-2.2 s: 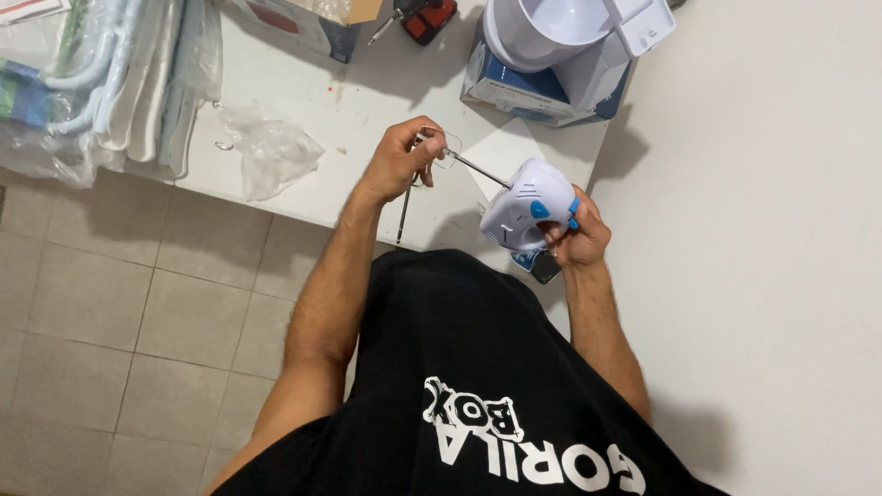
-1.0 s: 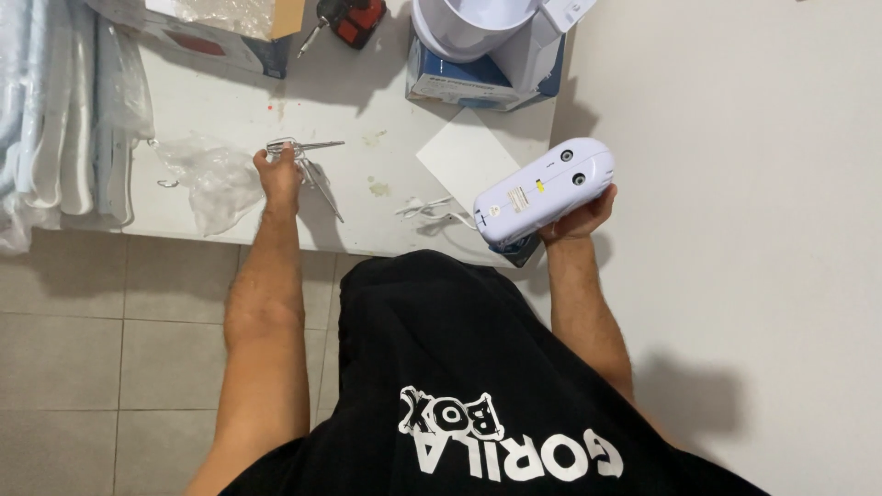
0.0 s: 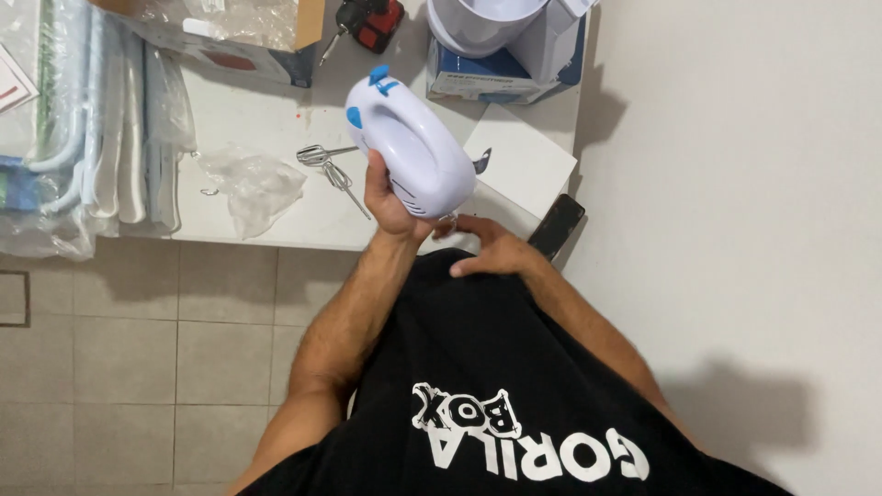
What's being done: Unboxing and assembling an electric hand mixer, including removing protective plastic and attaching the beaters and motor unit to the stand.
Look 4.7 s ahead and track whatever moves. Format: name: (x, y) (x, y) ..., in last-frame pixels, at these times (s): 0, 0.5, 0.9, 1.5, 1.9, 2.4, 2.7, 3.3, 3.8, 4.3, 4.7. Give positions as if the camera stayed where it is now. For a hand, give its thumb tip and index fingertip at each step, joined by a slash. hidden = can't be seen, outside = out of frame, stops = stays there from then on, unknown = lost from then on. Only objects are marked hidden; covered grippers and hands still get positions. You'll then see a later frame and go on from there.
white and blue hand mixer: (411, 145) (427, 194) (484, 217) (508, 184) (514, 178) stops
pair of metal beaters: (328, 165) (328, 165) (328, 165) (328, 165) (328, 165) (328, 165) (338, 160) (415, 160) (424, 158) stops
white mixer stand with bowl: (499, 23) (499, 23) (499, 23) (499, 23) (499, 23) (499, 23) (499, 23) (499, 23) outside outside (419, 153)
left hand: (366, 156)/(404, 122) (412, 194)/(430, 169) (483, 209)/(483, 203) (485, 204)/(475, 201) (434, 224)/(428, 227) (350, 207)/(351, 179) (334, 169)/(339, 166) (405, 175)/(405, 169) (405, 175)/(400, 154) (344, 230)/(332, 217) (265, 208)/(255, 198)
right hand: (455, 274)/(451, 222) (500, 184)/(501, 178) (524, 193)/(499, 195) (515, 199)/(519, 174) (525, 185)/(532, 164) (544, 190)/(553, 179) (463, 262)/(471, 241) (494, 201)/(499, 184) (521, 21)/outside (602, 14)/outside (480, 154)/(481, 136)

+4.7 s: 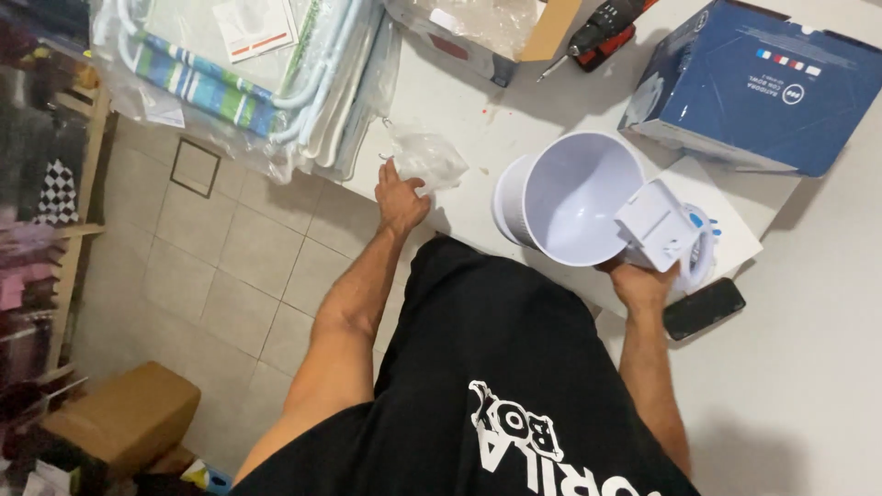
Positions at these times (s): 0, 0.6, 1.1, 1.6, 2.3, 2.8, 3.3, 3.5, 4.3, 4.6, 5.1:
pair of metal beaters: (588, 197) (588, 197) (588, 197) (588, 197) (589, 185) (589, 196) (416, 221) (394, 213) (394, 212) (377, 209) (385, 216)
pair of metal dough hooks: (396, 158) (396, 158) (420, 183) (389, 167) (411, 204) (455, 149) (401, 192) (376, 185) (369, 196) (365, 189) (367, 183)
white mixer stand with bowl: (595, 203) (506, 165) (492, 179) stops
small clear plastic bag: (429, 157) (403, 70) stops
left hand: (428, 195)/(422, 182) (385, 124)/(391, 80) (407, 162)/(408, 162) (394, 171)/(400, 169) (425, 221)/(423, 202) (460, 170)/(468, 143) (405, 195)/(417, 195) (377, 196)/(389, 195) (358, 176)/(359, 188) (390, 157)/(399, 173) (378, 161)/(387, 176)
right hand: (664, 232)/(669, 208) (496, 219)/(541, 203) (498, 237)/(535, 221) (602, 216)/(605, 222) (595, 169)/(599, 180) (603, 171)/(595, 169) (417, 197)/(412, 185) (394, 197)/(389, 171) (396, 184)/(395, 180) (370, 185)/(368, 181) (381, 192)/(380, 185)

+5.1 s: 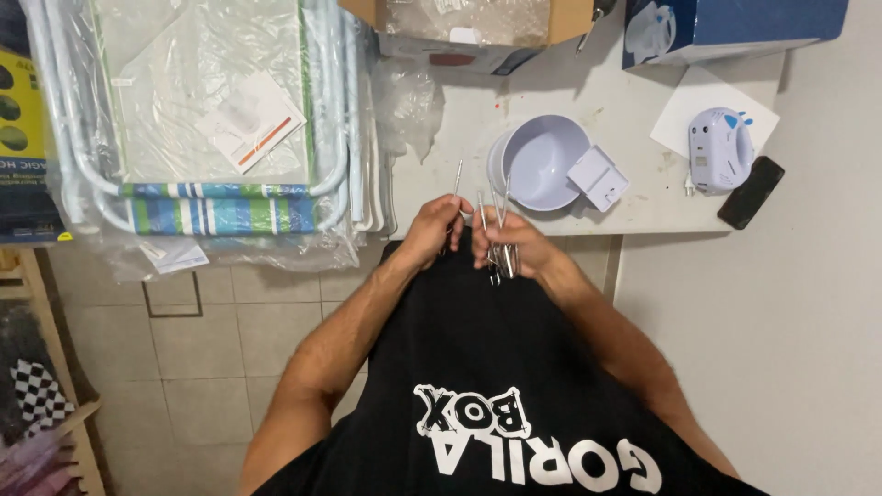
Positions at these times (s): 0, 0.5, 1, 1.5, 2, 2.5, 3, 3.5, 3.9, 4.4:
pair of metal beaters: (504, 248) (488, 231) (478, 227) (485, 256) (479, 255) (528, 241) (504, 246) (503, 226) (495, 222) (507, 189)
pair of metal dough hooks: (453, 225) (474, 205) (475, 223) (482, 251) (476, 252) (528, 239) (504, 242) (499, 220) (493, 217) (506, 189)
small clear plastic bag: (409, 107) (409, 107) (409, 107) (409, 107) (409, 107) (409, 107) (436, 108) (467, 134) (458, 146) (491, 147)
left hand: (456, 198)/(470, 209) (482, 195)/(489, 204) (495, 209)/(495, 208) (507, 236)/(507, 233) (510, 233)/(508, 236) (466, 143)/(465, 147) (427, 113)/(421, 137) (463, 173)/(464, 158) (476, 184)/(474, 187) (483, 210)/(485, 198)
right hand: (488, 227)/(474, 220) (469, 246)/(478, 230) (475, 245)/(486, 228) (486, 166)/(458, 175) (489, 200)/(472, 192) (558, 178)/(544, 197) (496, 224)/(497, 238) (477, 206)/(485, 215) (475, 195)/(482, 204) (508, 154)/(501, 158)

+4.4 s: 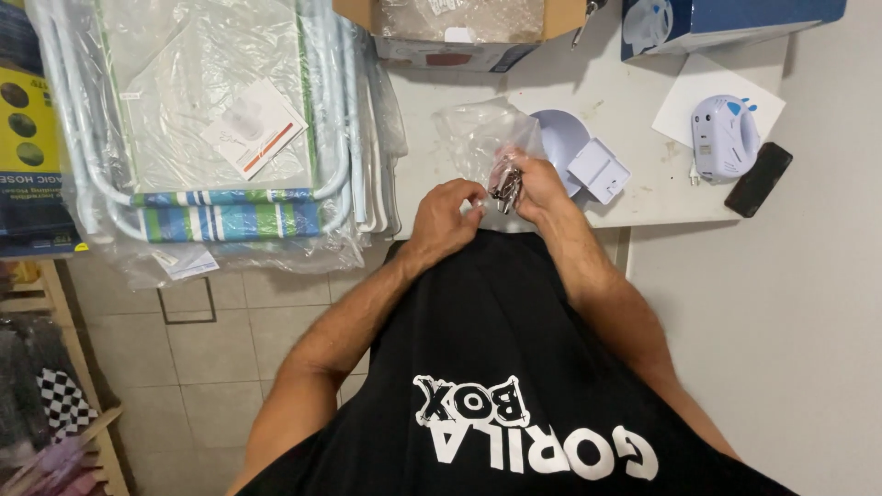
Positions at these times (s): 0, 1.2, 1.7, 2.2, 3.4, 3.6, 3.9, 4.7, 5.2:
pair of metal beaters: (507, 186) hidden (463, 157) (497, 209) (422, 148) (313, 92) (296, 69) (310, 68) (310, 68)
pair of metal dough hooks: (506, 186) hidden hidden (500, 211) (422, 148) (313, 92) (296, 69) (310, 68) (310, 68)
small clear plastic bag: (489, 145) (458, 165) (471, 132) (508, 165) (422, 137) (310, 84) (295, 66) (310, 66) (310, 66)
bubble wrap bag: (460, 19) (460, 19) (460, 19) (460, 19) (460, 19) (460, 19) (460, 19) outside (611, 117)
left hand: (484, 208)/(485, 195) (433, 149)/(431, 152) (469, 180)/(448, 104) (475, 236)/(481, 133) (437, 159)/(429, 149) (336, 106)/(303, 97) (307, 88)/(271, 51) outside (668, 180)/(678, 155)
right hand: (506, 151)/(500, 156) (460, 191)/(461, 184) (488, 174)/(495, 177) (539, 105)/(541, 68) (446, 224)/(448, 161) (461, 219)/(458, 174) (492, 221)/(488, 203) (569, 210)/(574, 184) (616, 175)/(604, 173)

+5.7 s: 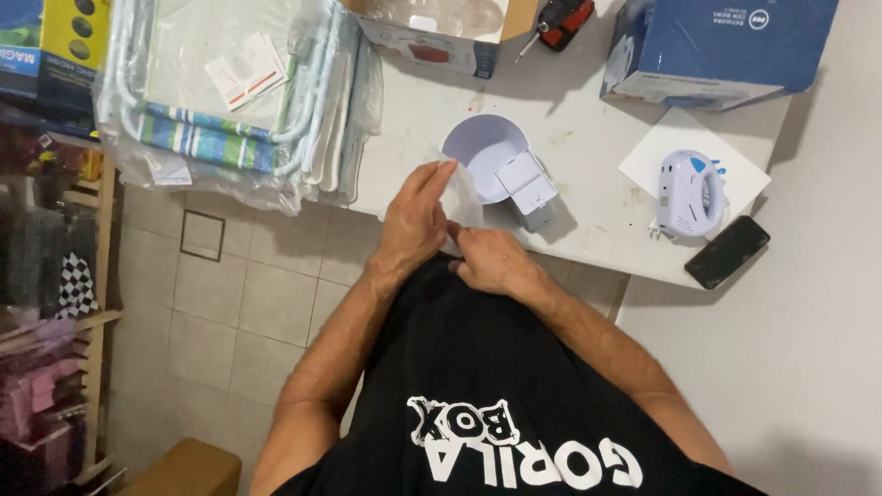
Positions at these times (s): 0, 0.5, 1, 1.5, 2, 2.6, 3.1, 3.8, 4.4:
white and blue hand mixer: (690, 194) (690, 194) (690, 194) (690, 194) (690, 194) (680, 199) (669, 192) (516, 185) (442, 174)
bubble wrap bag: (458, 204) (401, 144) (374, 156) (352, 135) (386, 115) (408, 137) (414, 140) (387, 102) (344, 77)
left hand: (436, 202)/(454, 164) (381, 148)/(393, 126) (359, 133)/(359, 126) (371, 156)/(383, 131) (398, 145)/(396, 127) (386, 142)/(382, 130) (376, 137)/(375, 120) (387, 126)/(381, 128) (408, 103)/(397, 113)
right hand: (458, 269)/(461, 246) (546, 195)/(560, 172) (415, 181)/(421, 168) (475, 191)/(485, 174) (598, 219)/(609, 211) (702, 205)/(730, 206) (692, 209)/(711, 207) (551, 182)/(576, 159) (470, 169)/(483, 152)

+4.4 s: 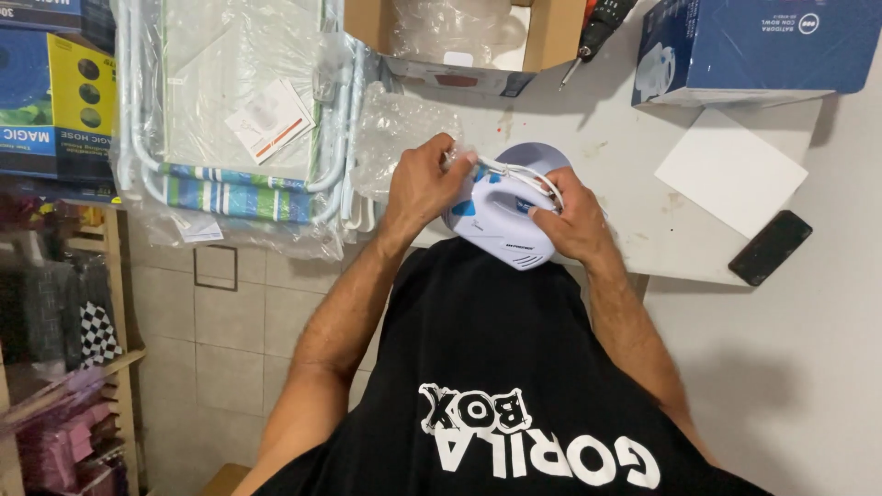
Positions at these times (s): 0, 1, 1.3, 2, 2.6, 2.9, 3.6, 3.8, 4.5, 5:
white and blue hand mixer: (502, 218) (491, 215) (496, 213) (495, 186) (501, 177) (499, 192) (501, 198) (501, 199) (500, 199) (493, 177)
bubble wrap bag: (402, 138) (501, 110) (469, 103) (437, 103) (420, 126) (411, 126) (416, 112) (416, 116) (424, 104) (459, 105)
left hand: (469, 156)/(455, 165) (431, 168)/(442, 166) (454, 171)/(446, 155) (423, 157)/(427, 148) (429, 171)/(430, 152) (463, 159)/(454, 160) (490, 167)/(493, 139) (487, 163)/(491, 141) (472, 151)/(484, 152) (489, 177)/(431, 150)
right hand: (534, 212)/(543, 192) (517, 204)/(508, 169) (523, 203)/(516, 167) (537, 189)/(537, 150) (539, 182)/(543, 145) (524, 187)/(522, 152) (521, 189)/(517, 157) (520, 191)/(514, 160) (519, 195)/(507, 171) (538, 182)/(548, 151)

